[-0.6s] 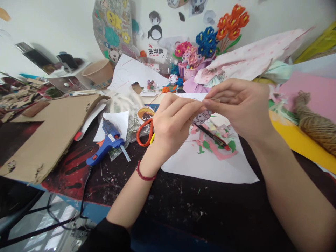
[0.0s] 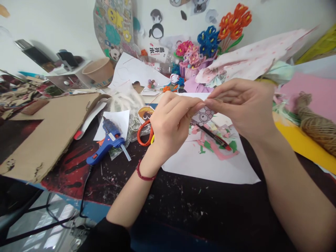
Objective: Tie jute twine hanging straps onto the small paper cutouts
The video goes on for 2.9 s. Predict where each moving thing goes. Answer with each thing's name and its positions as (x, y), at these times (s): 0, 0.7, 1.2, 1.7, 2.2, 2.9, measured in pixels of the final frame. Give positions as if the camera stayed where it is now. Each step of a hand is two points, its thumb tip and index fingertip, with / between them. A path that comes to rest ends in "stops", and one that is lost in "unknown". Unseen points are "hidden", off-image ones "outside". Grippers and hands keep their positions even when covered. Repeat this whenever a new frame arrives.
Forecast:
left hand: (206, 104)/(205, 110) (207, 108)/(205, 108) (205, 106)/(205, 110) (211, 109)/(209, 111) (205, 106)/(205, 111) (205, 105)/(207, 110)

